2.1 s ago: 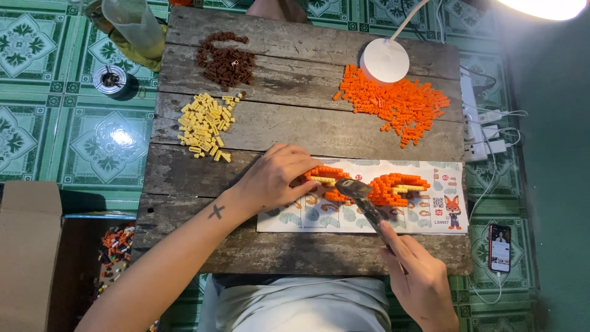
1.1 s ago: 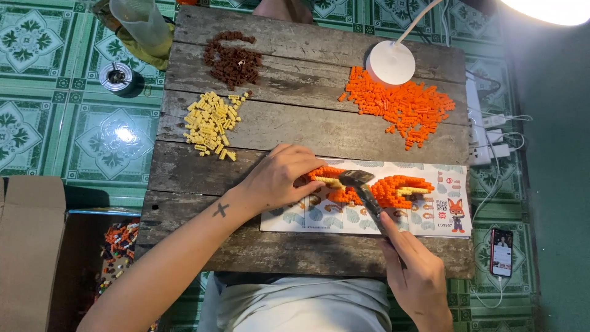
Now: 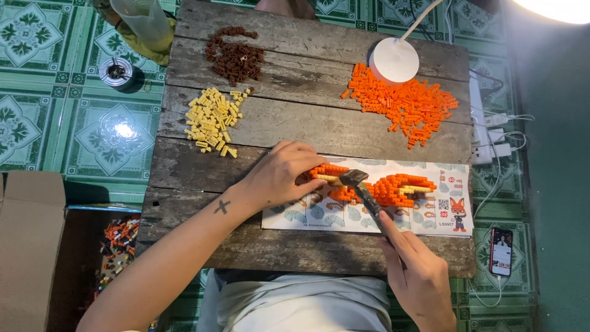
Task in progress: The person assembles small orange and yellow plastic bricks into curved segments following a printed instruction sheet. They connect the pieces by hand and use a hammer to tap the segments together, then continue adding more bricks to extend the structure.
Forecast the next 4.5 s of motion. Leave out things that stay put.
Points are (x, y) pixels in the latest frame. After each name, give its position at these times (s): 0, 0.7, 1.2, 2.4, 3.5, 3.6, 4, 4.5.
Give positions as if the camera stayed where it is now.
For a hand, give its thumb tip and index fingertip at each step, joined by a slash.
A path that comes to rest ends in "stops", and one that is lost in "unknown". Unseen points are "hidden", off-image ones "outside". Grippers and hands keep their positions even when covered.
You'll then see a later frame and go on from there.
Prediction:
small hammer with worn dark handle: (365, 196) (378, 214) (391, 211) (386, 196) (377, 185) (378, 184) (378, 186) (364, 186)
right hand: (383, 245)/(380, 213) (396, 260)/(392, 229) (402, 258)/(404, 227) (396, 244)/(398, 212) (392, 236)/(388, 202) (392, 237)/(390, 203) (391, 240)/(390, 206) (381, 237)/(376, 200)

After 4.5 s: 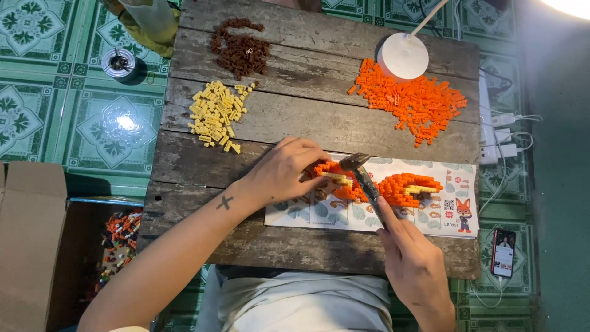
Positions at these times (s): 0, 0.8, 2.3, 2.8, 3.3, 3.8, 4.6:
small hammer with worn dark handle: (368, 184) (354, 184) (343, 187) (350, 190) (362, 196) (379, 192) (362, 183)
left hand: (319, 179)/(327, 158) (328, 181)/(326, 161) (319, 180)/(322, 172) (319, 181)/(324, 166) stops
right hand: (384, 235)/(380, 199) (375, 233)/(368, 198) (367, 235)/(358, 203) (374, 241)/(365, 207) (380, 247)/(376, 215) (392, 242)/(394, 212) (381, 233)/(376, 199)

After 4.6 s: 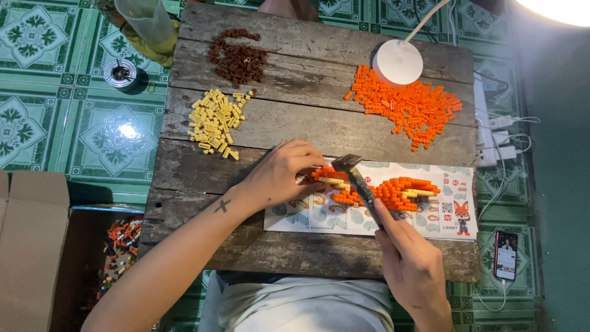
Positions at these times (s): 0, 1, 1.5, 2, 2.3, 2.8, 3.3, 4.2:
small hammer with worn dark handle: (360, 186) (405, 200) (398, 216) (410, 208) (388, 201) (390, 195) (387, 192) (379, 213)
right hand: (380, 236)/(374, 202) (418, 251)/(423, 217) (416, 261)/(414, 233) (417, 251)/(423, 219) (404, 248)/(403, 217) (410, 248)/(405, 217) (405, 245)/(400, 213) (400, 259)/(395, 232)

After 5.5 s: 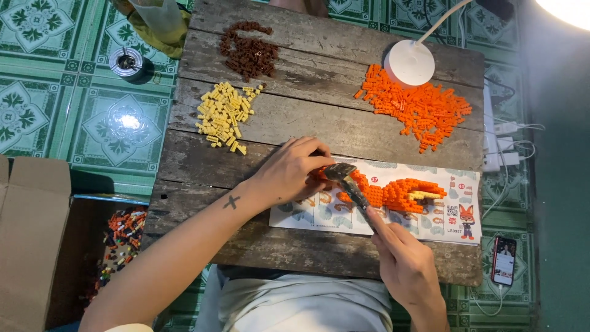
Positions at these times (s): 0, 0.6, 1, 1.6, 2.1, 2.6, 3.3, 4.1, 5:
small hammer with worn dark handle: (355, 194) (363, 187) (374, 188) (389, 195) (390, 209) (383, 219) (423, 239) (411, 225) (421, 223)
orange and yellow brick ear assembly: (378, 191) (377, 190) (378, 191) (377, 190) (379, 190) (378, 190) (377, 179) (341, 45) (344, 51)
left hand: (324, 185)/(331, 166) (330, 186)/(328, 172) (326, 184)/(329, 170) (321, 183)/(327, 170) (321, 183)/(327, 168) (322, 183)/(328, 167) (315, 158)/(335, 147) (291, 42)/(291, 16) (342, 97)/(345, 92)
right hand: (377, 238)/(368, 209) (383, 235)/(375, 204) (391, 237)/(386, 207) (404, 243)/(401, 212) (407, 257)/(403, 227) (398, 260)/(394, 234) (440, 273)/(441, 251) (424, 261)/(423, 238) (405, 156)/(401, 144)

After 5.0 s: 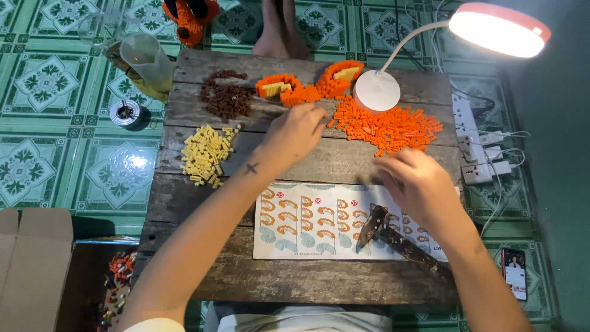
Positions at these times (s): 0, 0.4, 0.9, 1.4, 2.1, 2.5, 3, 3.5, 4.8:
tiny orange brick: hidden (318, 118) (278, 137) (309, 188) (301, 234) stops
tiny orange brick: hidden (336, 122) (347, 135) (338, 185) (317, 220) (306, 238) (305, 235) (303, 232) hidden
left hand: (322, 125)/(325, 120) (315, 118)/(311, 118) (274, 144)/(282, 136) (308, 195)/(309, 186) (297, 242)/(298, 232) (297, 242)/(298, 232) (297, 241)/(298, 230) (297, 240)/(295, 228) (296, 245)/(298, 234)
right hand: (385, 173)/(379, 162) (346, 126)/(342, 119) (352, 141)/(347, 135) (343, 193)/(336, 182) (321, 250)/(318, 242) (311, 249)/(309, 242) (311, 247)/(306, 239) (380, 139)/(374, 131) (370, 133)/(370, 128)

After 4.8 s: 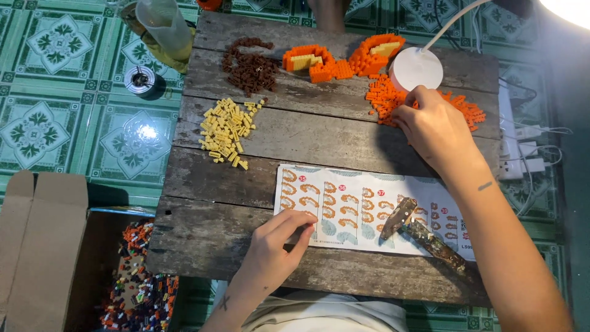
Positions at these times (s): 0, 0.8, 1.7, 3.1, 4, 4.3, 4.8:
right hand: (399, 120)/(399, 114) (372, 175)/(362, 166) (327, 234)/(323, 220) (320, 234)/(317, 224) (360, 205)/(357, 188) (411, 137)/(413, 122) (415, 133)/(419, 124)

